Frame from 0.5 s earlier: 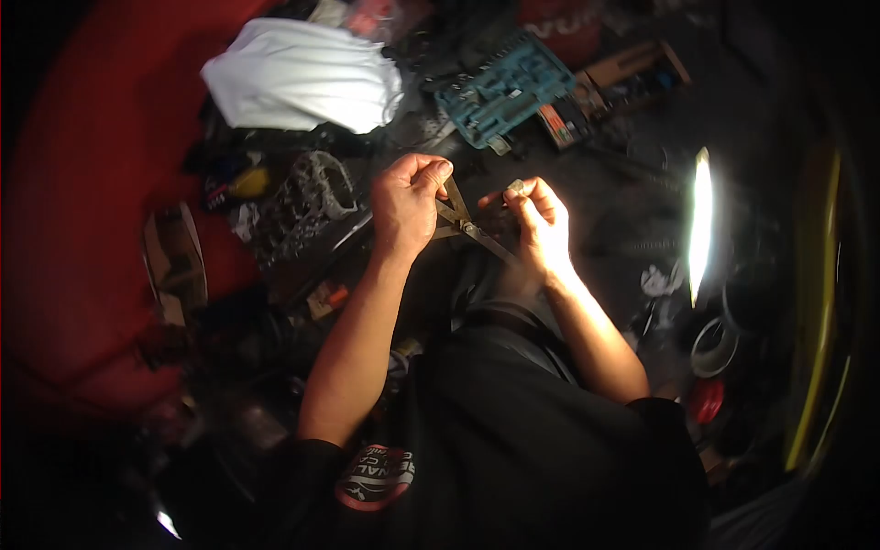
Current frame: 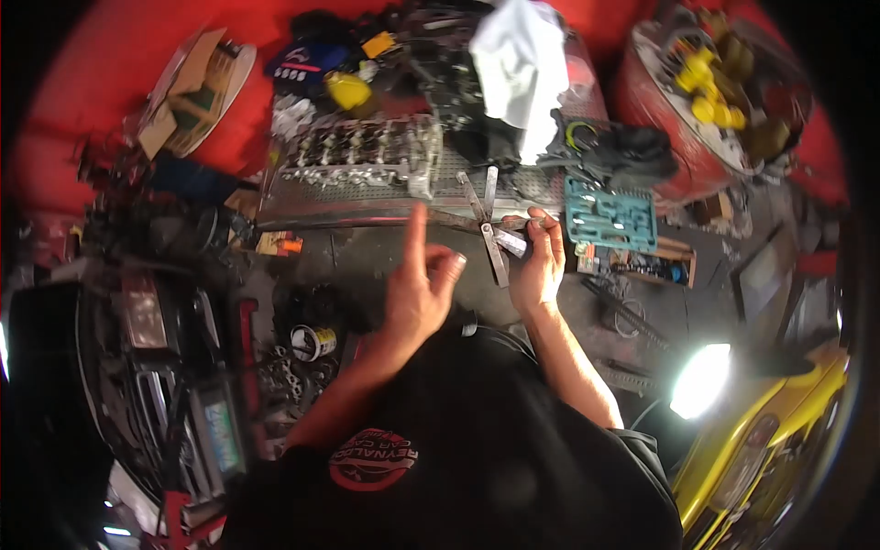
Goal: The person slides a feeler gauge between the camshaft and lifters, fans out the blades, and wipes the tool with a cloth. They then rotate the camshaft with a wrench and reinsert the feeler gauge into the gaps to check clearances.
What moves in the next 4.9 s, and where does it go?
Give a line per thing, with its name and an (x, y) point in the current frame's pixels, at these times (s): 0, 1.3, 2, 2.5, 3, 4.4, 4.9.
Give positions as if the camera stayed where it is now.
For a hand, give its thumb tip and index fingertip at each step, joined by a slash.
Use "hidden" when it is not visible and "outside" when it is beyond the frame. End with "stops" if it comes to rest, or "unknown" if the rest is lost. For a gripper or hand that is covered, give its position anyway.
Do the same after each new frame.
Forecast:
metal feeler gauge: (488, 230) (303, 157) (284, 151) (298, 103) (353, 120) (349, 122) (360, 119)
left hand: (457, 260)/(413, 207) (310, 171)/(297, 145) (285, 162)/(284, 137) (292, 113)/(303, 102) (334, 131)/(347, 129) stops
right hand: (536, 223)/(531, 214) (312, 143)/(312, 154) (298, 139)/(296, 146) (329, 193)/(337, 196) (360, 219)/(366, 225) (355, 124)/(369, 124) (364, 122)/(374, 127)

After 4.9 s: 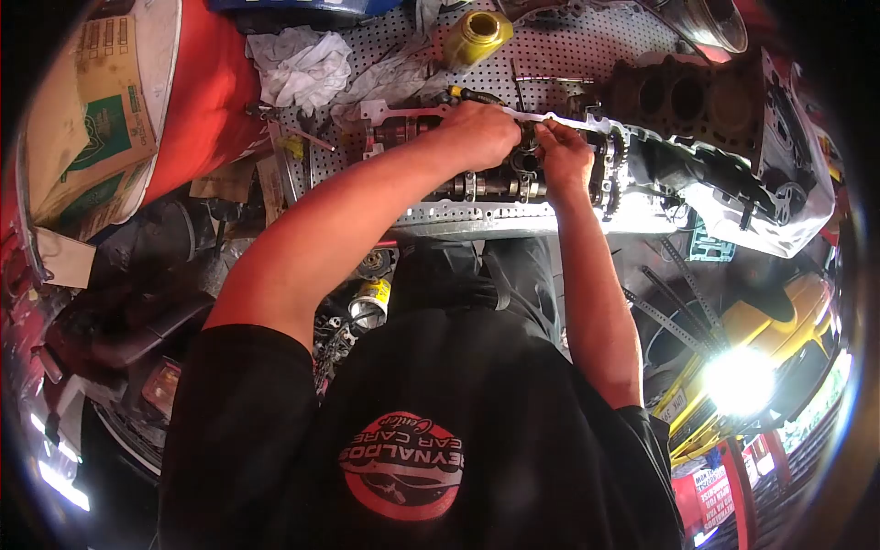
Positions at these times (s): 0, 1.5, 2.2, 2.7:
left hand: (494, 148)/(498, 144) (496, 134)/(492, 135) (494, 122)/(488, 123) (492, 127)/(496, 126)
right hand: (536, 127)/(542, 127) (525, 116)/(525, 116) (523, 104)/(523, 102) (525, 110)/(524, 109)

